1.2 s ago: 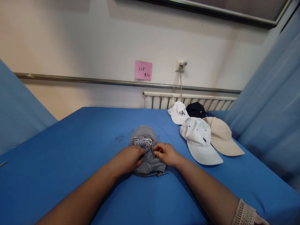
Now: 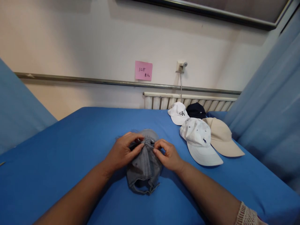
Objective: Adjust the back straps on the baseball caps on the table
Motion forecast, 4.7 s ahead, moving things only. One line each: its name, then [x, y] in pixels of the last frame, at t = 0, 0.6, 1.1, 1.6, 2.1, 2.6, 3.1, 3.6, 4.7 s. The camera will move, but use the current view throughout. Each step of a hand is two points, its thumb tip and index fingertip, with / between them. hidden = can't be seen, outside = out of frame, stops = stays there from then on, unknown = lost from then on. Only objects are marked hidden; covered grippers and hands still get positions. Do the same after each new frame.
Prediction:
gray baseball cap with Always lettering: [145, 161] [152, 160] [162, 156] [142, 157] [144, 159] [144, 153] [145, 153] [144, 151] [150, 158]
left hand: [143, 145]/[144, 140] [141, 143]/[141, 142] [151, 153]/[148, 164] unknown
right hand: [155, 150]/[156, 152] [161, 144]/[159, 144] [171, 138]/[170, 135] [150, 157]/[149, 149] [152, 152]/[153, 145] [164, 139]/[163, 135] [163, 141]/[162, 137] [164, 140]/[162, 137] [165, 138]/[162, 135]

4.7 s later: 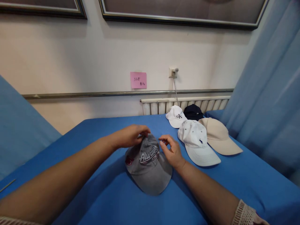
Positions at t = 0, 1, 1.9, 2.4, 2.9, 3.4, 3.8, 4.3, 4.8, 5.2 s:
gray baseball cap with Always lettering: [148, 164] [148, 172] [153, 167] [152, 167] [153, 162] [164, 129] stops
left hand: [142, 139]/[151, 136] [144, 144]/[150, 135] [139, 143]/[141, 143] [150, 141]/[150, 136] [155, 134]/[155, 132] [164, 113]/[163, 112] [165, 114]/[165, 113] [164, 115]/[164, 114] [164, 118]/[165, 117] [152, 139]/[153, 140]
right hand: [161, 143]/[158, 140] [153, 152]/[153, 147] [155, 150]/[159, 150] [155, 149]/[158, 149] [169, 135]/[166, 137] [153, 150]/[150, 149] [150, 151]/[149, 149] [148, 153]/[149, 152] [149, 153]/[149, 153] [151, 151]/[151, 153]

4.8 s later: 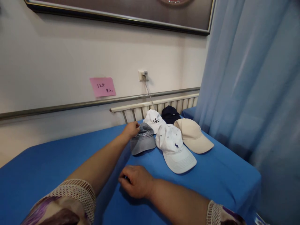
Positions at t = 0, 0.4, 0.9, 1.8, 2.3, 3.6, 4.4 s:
gray baseball cap with Always lettering: [142, 139] [142, 140] [142, 140] [142, 140] [142, 140] [140, 142] [125, 154]
left hand: [140, 130]/[141, 128] [125, 161]/[126, 160] [113, 188]/[117, 188] [70, 152]/[29, 136] [80, 152]/[54, 135] [110, 179]/[116, 164] [102, 171]/[97, 163]
right hand: [120, 182]/[120, 182] [124, 178]/[123, 181] [129, 179]/[131, 180] [140, 133]/[150, 110] [139, 134]/[149, 113] [140, 149]/[141, 140] [142, 149]/[138, 147]

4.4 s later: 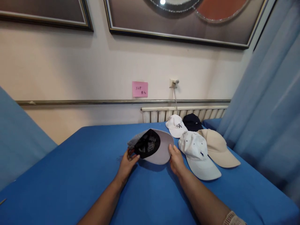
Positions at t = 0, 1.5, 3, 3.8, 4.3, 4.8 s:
gray baseball cap with Always lettering: [151, 146] [160, 155] stops
left hand: [139, 154]/[132, 147] [149, 164]/[148, 160] [149, 167]/[150, 162] stops
right hand: [171, 145]/[166, 143] [154, 162]/[151, 157] [152, 162]/[153, 159] [151, 163]/[153, 161] [152, 163]/[153, 160] [155, 166]/[150, 158]

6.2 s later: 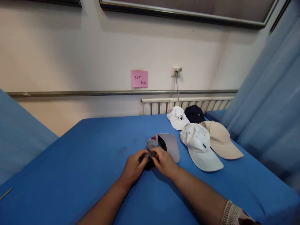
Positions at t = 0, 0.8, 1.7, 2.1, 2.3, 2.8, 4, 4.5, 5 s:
gray baseball cap with Always lettering: [160, 148] [158, 150] [157, 151] [151, 150] [149, 150] [157, 140] [93, 150] stops
pale blue baseball cap with pony logo: [200, 146] [200, 146] [200, 146] [200, 146] [200, 146] [200, 146] [200, 146] [198, 142] [158, 144]
left hand: [147, 155]/[149, 154] [140, 155]/[141, 155] [147, 156]/[144, 163] [119, 144]/[119, 149] [118, 145]/[117, 150] [140, 150]/[144, 145] [72, 158]/[67, 158] [125, 150]/[126, 146] [138, 156]/[135, 141]
right hand: [154, 158]/[150, 153] [157, 155]/[152, 148] [153, 158]/[152, 155] [167, 145]/[170, 137] [170, 147]/[173, 139] [159, 153]/[152, 149] [164, 149]/[161, 143] [193, 146]/[191, 145] [170, 144]/[164, 143]

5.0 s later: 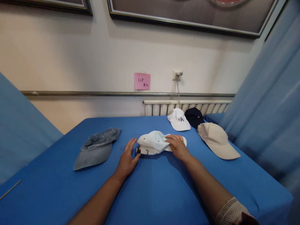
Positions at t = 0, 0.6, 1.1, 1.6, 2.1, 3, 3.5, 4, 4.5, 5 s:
pale blue baseball cap with pony logo: [159, 142] [163, 140] [164, 140] [164, 140] [164, 142] [165, 142] [164, 142] [162, 143] [161, 141] [142, 149]
left hand: [140, 153]/[137, 140] [148, 157]/[152, 151] [151, 154]/[148, 154] [151, 154]/[151, 151] [153, 160]/[154, 159] [149, 157]/[152, 148] [149, 157]/[152, 147] [134, 148]/[134, 143] [158, 167]/[160, 160] [127, 145]/[133, 141]
right hand: [170, 143]/[165, 142] [157, 153]/[152, 150] [154, 158]/[150, 150] [155, 154]/[153, 151] [154, 155]/[155, 158] [154, 159]/[149, 154] [153, 161]/[150, 156] [154, 158]/[154, 157] [157, 152]/[157, 148] [162, 144]/[161, 140]

